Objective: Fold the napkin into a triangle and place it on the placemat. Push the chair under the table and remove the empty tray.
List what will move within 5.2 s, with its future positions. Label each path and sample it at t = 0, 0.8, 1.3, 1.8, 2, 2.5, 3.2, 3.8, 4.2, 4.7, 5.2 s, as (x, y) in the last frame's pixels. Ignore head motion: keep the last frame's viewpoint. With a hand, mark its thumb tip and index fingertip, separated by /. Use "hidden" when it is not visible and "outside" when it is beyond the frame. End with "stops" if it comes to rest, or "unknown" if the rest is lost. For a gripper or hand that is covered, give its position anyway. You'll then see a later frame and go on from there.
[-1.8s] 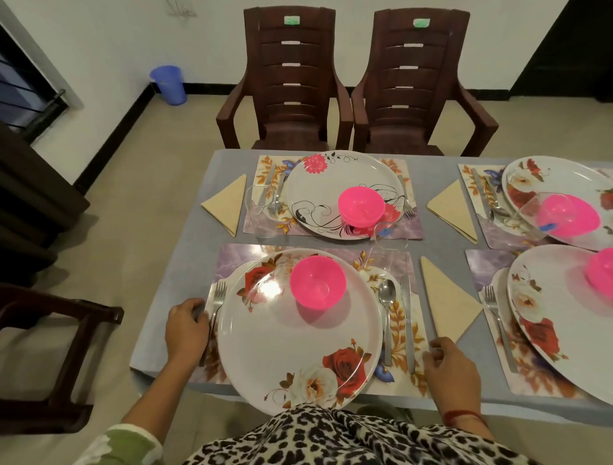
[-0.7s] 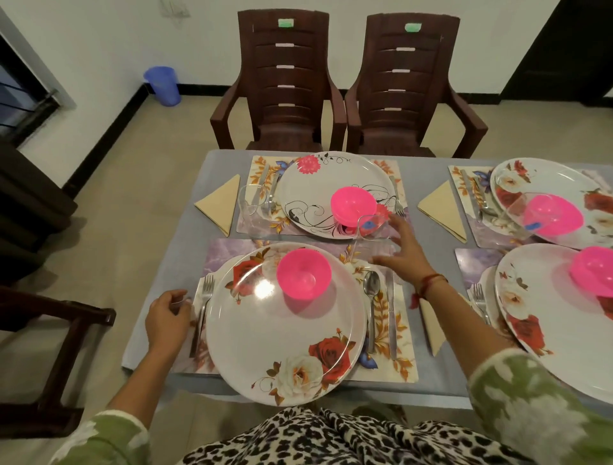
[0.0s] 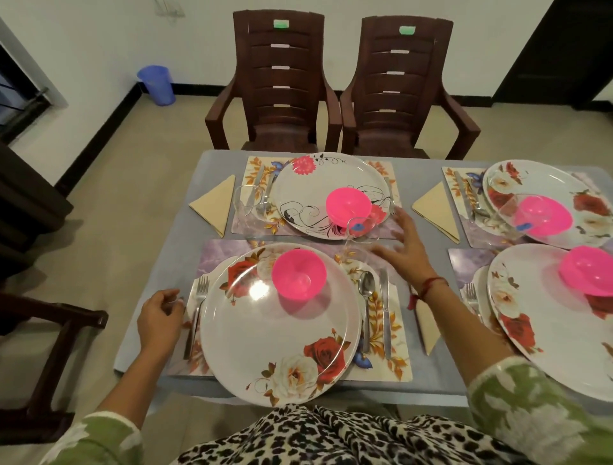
left hand: (178, 300)/(176, 290) (180, 303)/(178, 294) (178, 304)/(178, 294) (187, 301)/(183, 284) (191, 312)/(187, 299) (148, 371)/(142, 355) outside outside outside (28, 214)/(33, 193) outside
right hand: (367, 246)/(392, 209) (404, 302)/(421, 282) (412, 309)/(424, 284) (375, 311)/(380, 293) (351, 308)/(355, 287) (289, 329)/(287, 303) (179, 329)/(180, 286) (60, 246)/(86, 218) (46, 225)/(74, 198) (40, 224)/(85, 211) outside

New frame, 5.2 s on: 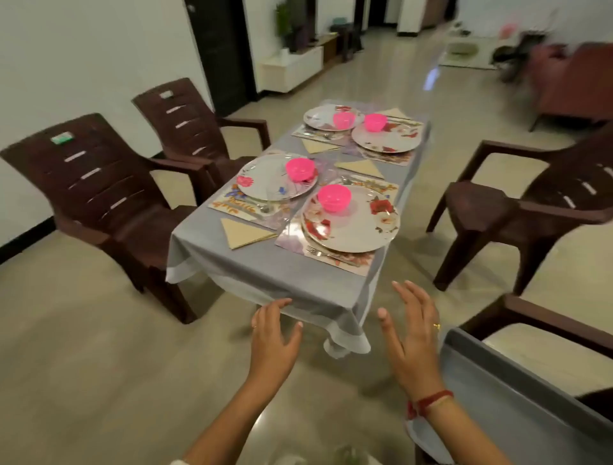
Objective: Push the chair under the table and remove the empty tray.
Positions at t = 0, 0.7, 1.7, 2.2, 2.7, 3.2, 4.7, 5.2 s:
brown plastic armchair: (546, 331) (546, 331) (546, 331) outside outside (581, 358) (498, 299) (487, 292)
left hand: (301, 322)/(293, 300) outside outside outside outside outside outside outside
right hand: (384, 308)/(392, 279) outside outside outside outside outside outside outside

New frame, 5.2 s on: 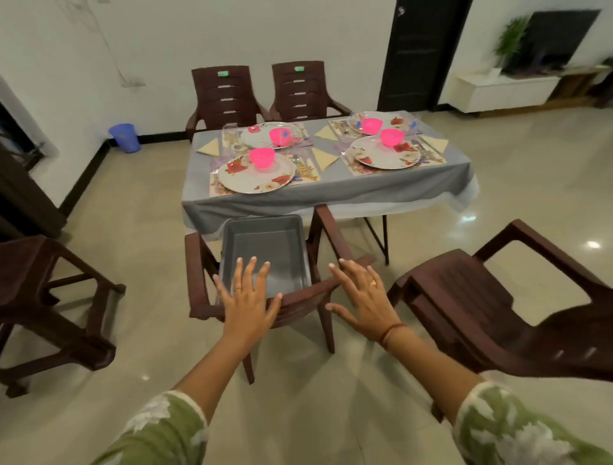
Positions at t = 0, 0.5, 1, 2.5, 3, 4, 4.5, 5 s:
brown plastic armchair: (498, 316) (498, 316) (498, 316) (421, 261) (412, 250) (353, 59) stops
left hand: (281, 293)/(265, 266) outside/(600, 318) outside (527, 268)/(484, 231) (506, 248)/(459, 217) (609, 159)/(578, 147) (551, 112)/(523, 107) (496, 73)/(476, 70)
right hand: (327, 301)/(331, 264) outside outside (559, 256)/(525, 230) (534, 238)/(502, 220) outside (582, 99)/(567, 95) (516, 65)/(505, 64)

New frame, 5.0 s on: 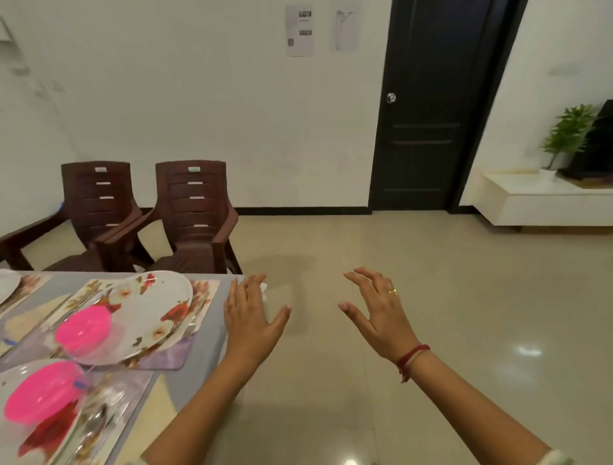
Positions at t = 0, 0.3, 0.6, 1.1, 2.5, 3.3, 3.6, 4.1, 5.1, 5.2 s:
brown plastic armchair: (192, 225) (192, 225) (192, 225) (192, 225) (192, 225) (192, 243) (189, 263) (186, 291) (203, 321) (203, 321)
left hand: (286, 306)/(263, 274) (292, 223)/(268, 215) (277, 203)/(256, 196) (262, 160)/(246, 156) (192, 148)/(180, 160) (200, 156)/(203, 170) (197, 162)/(200, 178) (193, 173)/(197, 189) (144, 151)/(131, 161) (136, 146)/(121, 154)
right hand: (341, 300)/(343, 275) (334, 207)/(331, 195) (314, 177)/(309, 171) (287, 144)/(283, 141) (187, 155)/(172, 157) (189, 158)/(178, 165) (184, 165)/(173, 173) (179, 174)/(169, 183) (126, 137)/(111, 140) (118, 136)/(105, 139)

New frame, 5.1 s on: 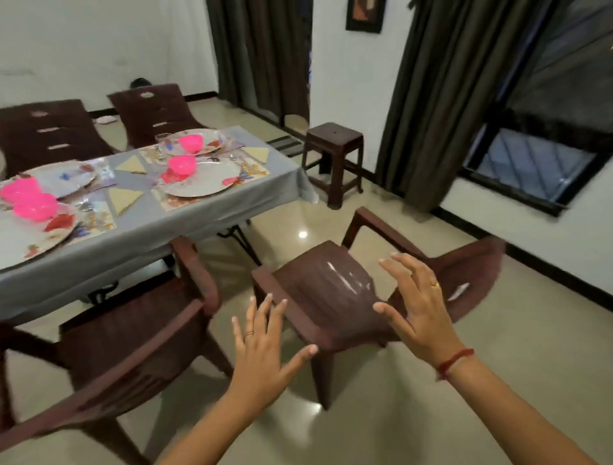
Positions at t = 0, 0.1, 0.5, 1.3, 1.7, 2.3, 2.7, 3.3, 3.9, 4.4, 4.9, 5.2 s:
brown plastic armchair: (359, 297) (359, 297) (369, 296) (328, 286) (301, 264) (299, 267) (299, 267) (249, 305) (249, 305) (249, 305) hidden hidden
left hand: (315, 344)/(285, 296) (384, 338)/(345, 286) (506, 321)/(441, 270) (407, 265)/(352, 255) (342, 238)/(299, 237) (332, 235)/(301, 233) (344, 224)/(306, 220) (394, 179)/(370, 171) (384, 141)/(361, 141) (334, 109)/(316, 110) (287, 92)/(271, 97) (251, 94)/(236, 96)
right hand: (376, 293)/(379, 258) (449, 292)/(447, 260) (515, 246)/(502, 232) (431, 226)/(414, 219) (379, 206)/(369, 205) (367, 205)/(362, 204) (370, 199)/(360, 199) (421, 154)/(407, 156) (397, 126)/(383, 130) (343, 97)/(334, 100) (288, 83)/(280, 87) (248, 83)/(240, 88)

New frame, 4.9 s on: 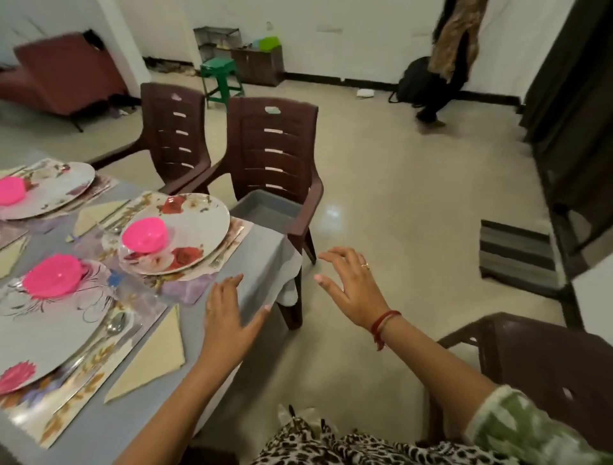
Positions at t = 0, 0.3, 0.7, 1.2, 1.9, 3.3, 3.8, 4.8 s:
gray plastic tray: (268, 211) (268, 211) (268, 211) (268, 211) (256, 231) (363, 88) (502, 196) (586, 386)
left hand: (269, 306)/(244, 277) (271, 221)/(244, 207) (258, 181)/(236, 175) (262, 176)/(243, 186) (262, 215)/(243, 217) (286, 109)/(274, 96) (428, 152)/(430, 136) (565, 289)/(578, 282)
right hand: (317, 275)/(318, 258) (298, 192)/(295, 187) (277, 156)/(275, 159) (272, 177)/(271, 175) (282, 201)/(281, 197) (430, 91)/(435, 89) (610, 250)/outside outside

